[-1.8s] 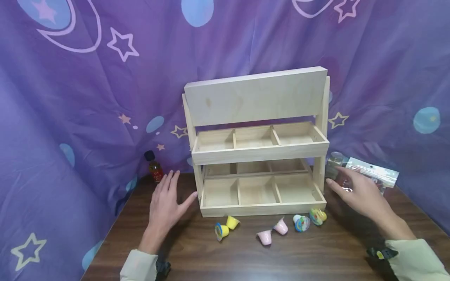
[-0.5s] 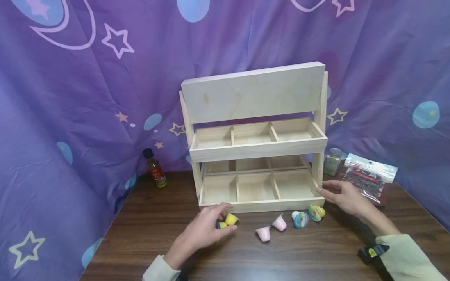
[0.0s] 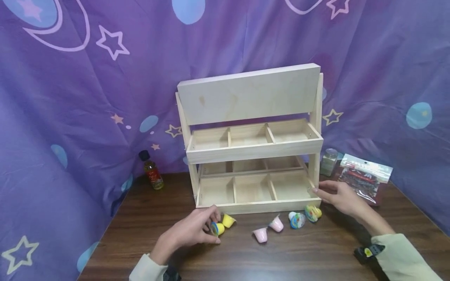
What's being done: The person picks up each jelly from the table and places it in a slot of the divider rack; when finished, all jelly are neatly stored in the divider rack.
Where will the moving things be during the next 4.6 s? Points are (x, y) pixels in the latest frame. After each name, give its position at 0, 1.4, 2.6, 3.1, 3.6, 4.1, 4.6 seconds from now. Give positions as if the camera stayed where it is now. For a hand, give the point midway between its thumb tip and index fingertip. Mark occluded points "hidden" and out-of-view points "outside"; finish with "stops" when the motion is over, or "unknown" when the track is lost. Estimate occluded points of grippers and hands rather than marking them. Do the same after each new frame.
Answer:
yellow jelly cup: (218, 229) (210, 188) (212, 193) stops
left hand: (227, 229) (224, 188) (222, 197) (229, 195) (241, 218) (242, 223) (242, 225)

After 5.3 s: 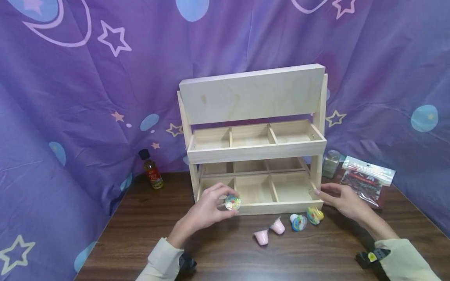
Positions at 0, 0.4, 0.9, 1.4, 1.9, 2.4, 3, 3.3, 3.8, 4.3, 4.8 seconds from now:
yellow jelly cup: (233, 203) (229, 191) (227, 192) stops
left hand: (243, 203) (238, 190) (237, 191) (234, 193) (234, 195) (234, 195) (234, 195) (234, 194) (246, 193) (270, 225) (271, 237)

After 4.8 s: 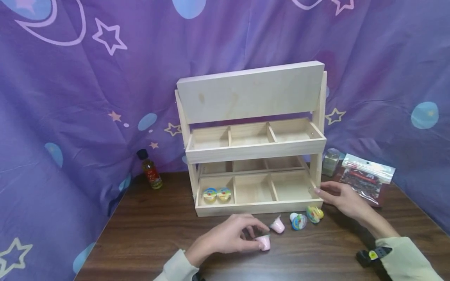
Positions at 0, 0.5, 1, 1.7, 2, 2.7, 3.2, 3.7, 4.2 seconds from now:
pink jelly cup: (264, 243) (262, 245) (262, 245) (261, 241) (257, 229) (245, 190) stops
left hand: (271, 236) (269, 240) (266, 237) (267, 237) (266, 225) (255, 188) (256, 188) (255, 190) (254, 192)

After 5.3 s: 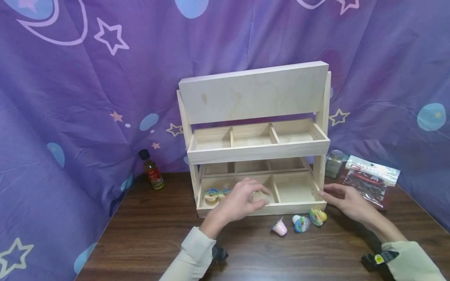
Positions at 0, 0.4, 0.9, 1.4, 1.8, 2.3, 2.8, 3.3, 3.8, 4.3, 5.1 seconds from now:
pink jelly cup: (280, 228) (280, 228) (280, 228) (281, 232) (280, 233) (281, 237) (278, 236) (279, 240) (278, 235) (262, 200) (261, 187)
left hand: (274, 198) (285, 220) (285, 225) (288, 224) (290, 232) (289, 241) (290, 229) (289, 239) (288, 233) (273, 199) (270, 185)

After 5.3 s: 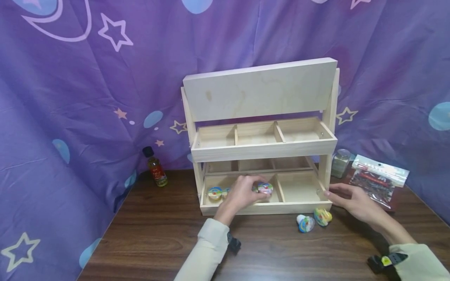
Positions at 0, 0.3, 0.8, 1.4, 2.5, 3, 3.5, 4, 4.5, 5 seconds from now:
white jelly cup: (305, 223) (305, 223) (305, 223) (305, 223) (307, 224) (306, 228) (301, 228) (303, 220) (296, 211) (296, 199)
left hand: (274, 187) (275, 191) (274, 189) (275, 190) (313, 221) (312, 224) (310, 227) (311, 218) (311, 213) (305, 196)

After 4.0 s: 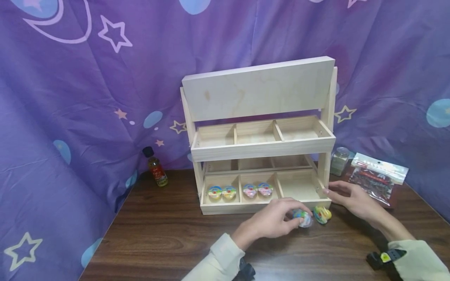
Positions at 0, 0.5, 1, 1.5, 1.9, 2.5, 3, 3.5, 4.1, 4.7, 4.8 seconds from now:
white jelly cup: (302, 218) (296, 209) (295, 197) (294, 186) (292, 186) (290, 190) stops
left hand: (310, 216) (310, 211) (304, 194) (300, 183) (300, 185) (299, 189) (299, 188) (299, 189) (299, 188) (326, 205) (330, 210)

